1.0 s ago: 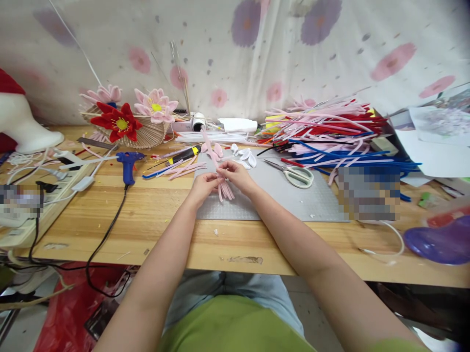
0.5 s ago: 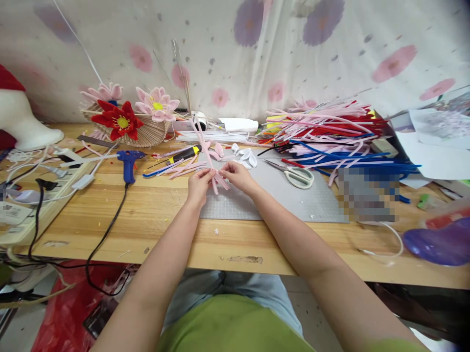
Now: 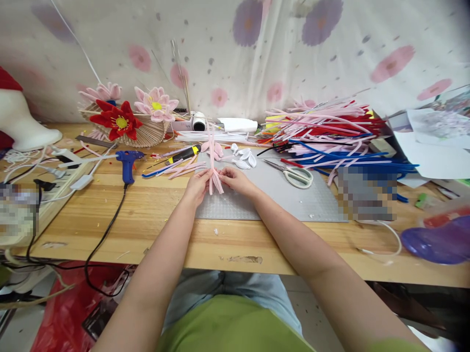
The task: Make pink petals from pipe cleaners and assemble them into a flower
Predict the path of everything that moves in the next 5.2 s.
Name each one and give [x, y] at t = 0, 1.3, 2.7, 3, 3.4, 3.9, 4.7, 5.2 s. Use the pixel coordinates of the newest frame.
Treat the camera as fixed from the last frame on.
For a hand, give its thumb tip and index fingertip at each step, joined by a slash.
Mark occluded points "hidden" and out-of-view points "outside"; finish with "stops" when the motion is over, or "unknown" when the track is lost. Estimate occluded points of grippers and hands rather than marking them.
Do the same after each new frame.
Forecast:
pink pipe cleaner petal bundle: [214, 174] [213, 175] [208, 170] [204, 170] [201, 169] [207, 173] [201, 173] [208, 170]
left hand: [215, 169]/[217, 170] [216, 168]/[216, 170] [207, 161]/[210, 165] [200, 158]/[203, 163] [195, 160]/[199, 161] [202, 159]/[206, 162] [188, 161]/[192, 160] [213, 164]/[216, 167]

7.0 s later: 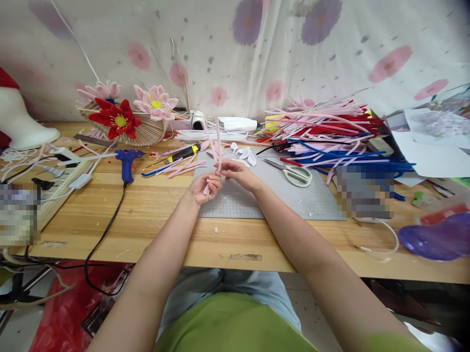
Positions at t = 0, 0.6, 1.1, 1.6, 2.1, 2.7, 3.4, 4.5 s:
pink pipe cleaner petal bundle: [217, 173] [219, 171] [221, 171] [218, 171] [217, 175] [214, 164] [206, 173] [211, 179]
left hand: [216, 174]/[215, 171] [219, 174]/[220, 171] [221, 169]/[225, 174] [217, 170]/[221, 173] [217, 173]/[218, 173] [216, 169]/[216, 173] [206, 161]/[208, 163] [212, 165]/[208, 170]
right hand: [221, 172]/[219, 170] [219, 168]/[222, 172] [221, 166]/[223, 168] [214, 159]/[215, 147] [219, 168]/[221, 168] [215, 162]/[215, 163] [207, 165]/[213, 168] [213, 176]/[215, 182]

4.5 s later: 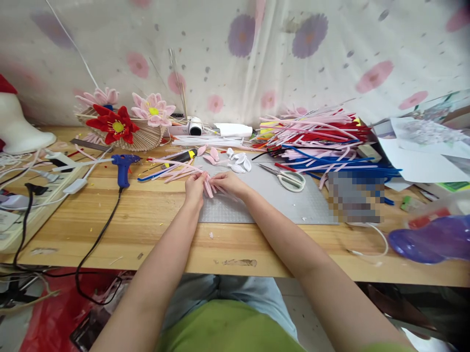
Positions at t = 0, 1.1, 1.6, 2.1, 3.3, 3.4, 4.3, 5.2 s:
pink pipe cleaner petal bundle: [207, 184] [211, 178] [214, 172] [214, 174] [213, 177] [213, 178] [211, 183] [216, 189]
left hand: [208, 170]/[204, 175] [209, 166]/[207, 173] [208, 171]/[209, 169] [210, 169]/[207, 173] [210, 168]/[205, 173] [211, 169]/[208, 173] [212, 169]/[215, 174] [223, 178]/[227, 183]
right hand: [209, 181]/[211, 187] [206, 177]/[209, 186] [214, 177]/[221, 183] [211, 177]/[217, 184] [208, 187]/[211, 189] [209, 187]/[210, 190] [210, 189]/[213, 192] [220, 174]/[219, 176]

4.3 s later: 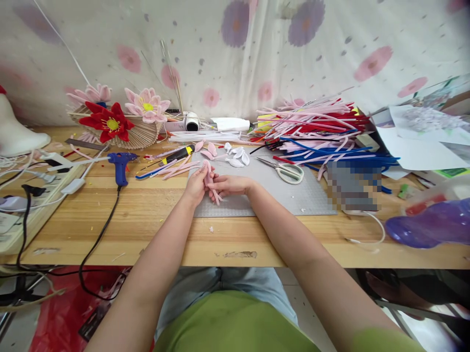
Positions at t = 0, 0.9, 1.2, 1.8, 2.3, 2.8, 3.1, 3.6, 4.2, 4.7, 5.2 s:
pink pipe cleaner petal bundle: [209, 178] [215, 184] [214, 183] [216, 181] [216, 182] [218, 183] [218, 181] [222, 181] [218, 179] [216, 177] [218, 173]
left hand: [209, 164]/[213, 169] [220, 173]/[225, 178] [222, 172]/[222, 177] [224, 172]/[225, 178] [218, 169]/[221, 175] [219, 175]/[226, 176] [219, 176]/[226, 176] [221, 178]/[229, 178] [217, 180]/[216, 178] [221, 177]/[219, 177] [223, 179]/[221, 179]
right hand: [208, 184]/[211, 187] [217, 169]/[217, 171] [217, 169]/[214, 170] [217, 169]/[218, 171] [218, 167]/[214, 169] [217, 167]/[218, 169] [218, 166]/[215, 168] [217, 165]/[220, 169] [214, 173]/[215, 173] [214, 166]/[216, 171] [213, 168]/[219, 177]

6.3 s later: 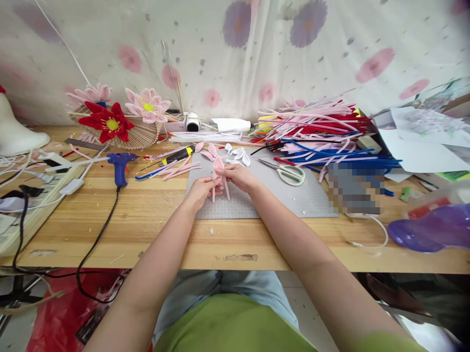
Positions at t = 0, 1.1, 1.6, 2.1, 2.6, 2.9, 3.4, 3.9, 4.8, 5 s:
pink pipe cleaner petal bundle: [218, 172] [222, 170] [220, 170] [217, 168] [221, 169] [219, 170] [219, 170] [202, 165] stops
left hand: [223, 179]/[223, 181] [221, 177]/[225, 178] [223, 181]/[224, 181] [223, 180]/[224, 180] [225, 178]/[226, 181] [223, 180]/[224, 182] [222, 178]/[224, 180] [210, 169]/[211, 171] stops
right hand: [216, 170]/[220, 178] [216, 171]/[214, 172] [213, 172]/[212, 171] [213, 171]/[211, 172] [214, 170]/[214, 167] [212, 168]/[212, 169] [212, 170]/[212, 169] [208, 176]/[208, 173] [211, 177]/[206, 173] [210, 179]/[205, 173]

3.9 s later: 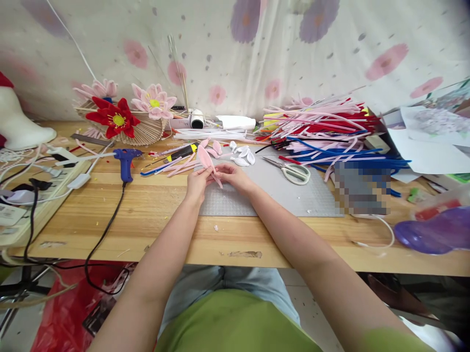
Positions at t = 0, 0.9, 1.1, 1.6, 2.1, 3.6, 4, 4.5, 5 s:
pink pipe cleaner petal bundle: [207, 162] [208, 163] [207, 163] [218, 165] [222, 168] [223, 164] [219, 160] stops
left hand: [215, 167]/[216, 168] [217, 168]/[218, 169] [216, 168]/[215, 169] [224, 173]/[223, 176] [228, 179]/[225, 181] [228, 175]/[226, 176] [224, 172]/[223, 173] [221, 167]/[220, 172] [216, 166]/[216, 167]
right hand: [214, 173]/[213, 170] [216, 174]/[211, 170] [215, 177]/[210, 170] [217, 170]/[217, 176] [218, 174]/[220, 178] [219, 170]/[219, 173] [221, 158]/[212, 172] [221, 170]/[219, 172] [219, 171]/[219, 175]

